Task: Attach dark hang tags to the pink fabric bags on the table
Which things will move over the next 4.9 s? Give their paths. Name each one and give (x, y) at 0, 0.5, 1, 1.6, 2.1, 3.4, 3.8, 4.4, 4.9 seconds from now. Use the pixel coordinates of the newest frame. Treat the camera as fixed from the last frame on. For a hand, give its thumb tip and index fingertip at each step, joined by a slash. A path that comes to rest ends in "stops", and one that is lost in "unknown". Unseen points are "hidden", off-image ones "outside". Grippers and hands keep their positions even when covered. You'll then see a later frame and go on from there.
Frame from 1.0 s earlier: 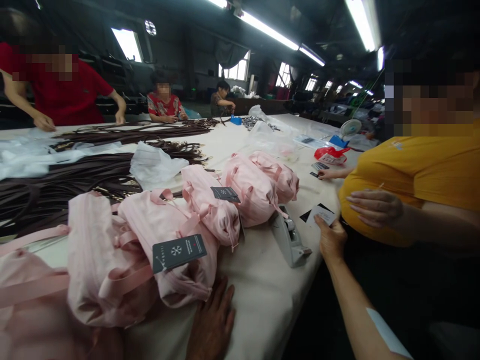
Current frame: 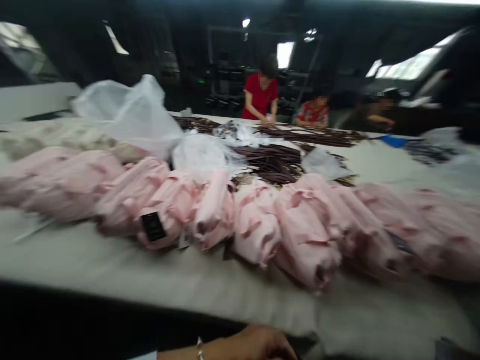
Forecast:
dark hang tag with white label: hidden hidden (101, 302) (85, 268) hidden (102, 225) (93, 208) (83, 198) (81, 201)
dark hang tag with white label: (333, 349) (100, 326) (76, 291) (81, 257) (86, 256) (78, 249) stops
left hand: outside (76, 309)/(105, 308) (7, 295)/(32, 296) (24, 243)/(28, 250) outside (94, 187)/(103, 182) (93, 191)/(98, 194) (47, 192)/(42, 195) (44, 181)/(50, 183)

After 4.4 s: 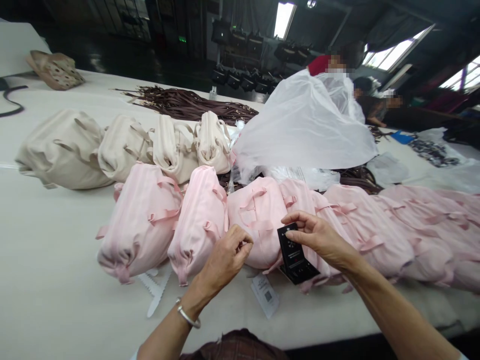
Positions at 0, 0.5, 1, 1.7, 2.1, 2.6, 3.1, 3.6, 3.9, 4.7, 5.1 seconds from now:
dark hang tag with white label: (290, 244) (276, 244) (270, 225) (265, 224) (262, 226) (235, 231) stops
dark hang tag with white label: (265, 294) (265, 294) (265, 294) (265, 294) (265, 294) (264, 293) (262, 293) (265, 302) (255, 298) (239, 280) (228, 269)
left hand: (248, 243)/(251, 249) (266, 234)/(263, 233) (268, 233)/(271, 234) (266, 234)/(271, 241) (265, 235)/(268, 240) (236, 275)/(245, 269) (242, 300)/(248, 298) (250, 310)/(253, 293) (254, 320)/(259, 324) (218, 288)/(218, 293) (212, 249)/(213, 252)
right hand: (287, 234)/(284, 224) (271, 226)/(272, 225) (277, 227)/(275, 227) (275, 233)/(274, 235) (268, 235)/(268, 233) (270, 299)/(267, 289) (262, 284)/(262, 274) (261, 283)/(263, 275) (259, 277)/(264, 276) (216, 291)/(215, 280) (233, 263)/(237, 270)

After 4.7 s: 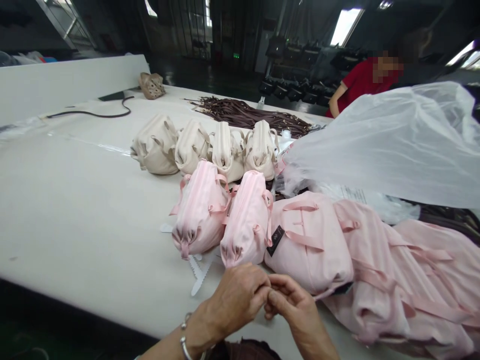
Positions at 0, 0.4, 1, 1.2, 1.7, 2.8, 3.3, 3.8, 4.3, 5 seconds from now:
dark hang tag with white label: (285, 291) (278, 274) (293, 275) (305, 246) (288, 209) (255, 229) (250, 218) (242, 216) (239, 216) (244, 216)
left hand: (265, 290)/(265, 295) (263, 249)/(264, 253) (220, 233)/(227, 230) (231, 224)/(237, 218) (248, 226)/(255, 227) (220, 250)/(220, 259) (217, 253)/(218, 252) (222, 236)/(223, 235) (218, 233)/(219, 238) (246, 231)/(250, 235)
right hand: (267, 292)/(261, 281) (283, 271)/(284, 280) (310, 263)/(309, 268) (305, 240)/(307, 243) (257, 218)/(255, 223) (260, 226)/(258, 225) (251, 217)/(247, 213) (243, 217)/(239, 218) (239, 216)/(235, 218) (258, 227)/(257, 230)

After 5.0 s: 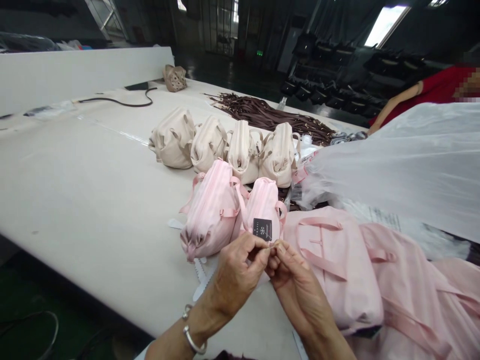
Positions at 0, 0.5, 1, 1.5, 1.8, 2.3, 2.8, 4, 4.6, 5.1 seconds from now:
dark hang tag with white label: (309, 348) (309, 348) (309, 348) (309, 348) (309, 347) (308, 358) outside outside (217, 321) (194, 265)
left hand: (265, 249)/(269, 254) (263, 248)/(267, 253) (266, 247)/(270, 254) (247, 250)/(253, 235) (257, 309)/(273, 309) (291, 342)/(301, 323) (277, 326)/(275, 334) outside (174, 254)/(180, 249) (182, 208)/(188, 193)
right hand: (280, 248)/(277, 250) (274, 246)/(272, 251) (274, 249)/(271, 249) (309, 311)/(303, 311) (314, 351)/(316, 331) (302, 341)/(303, 335) outside outside (226, 325)/(233, 318) (185, 225)/(192, 224)

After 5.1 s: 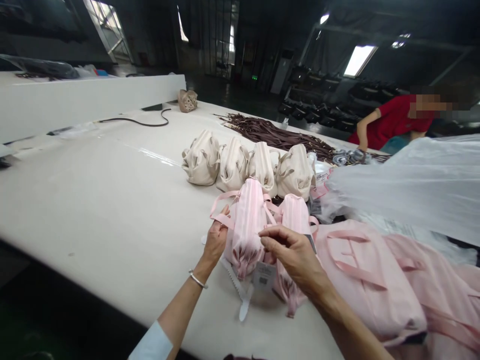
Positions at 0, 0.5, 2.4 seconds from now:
dark hang tag with white label: (264, 277) hidden (267, 245)
left hand: (228, 224)/(229, 210) (231, 222)/(235, 223) unknown
right hand: (264, 240)/(262, 239) (233, 221)/(236, 217) (304, 188)/(303, 180)

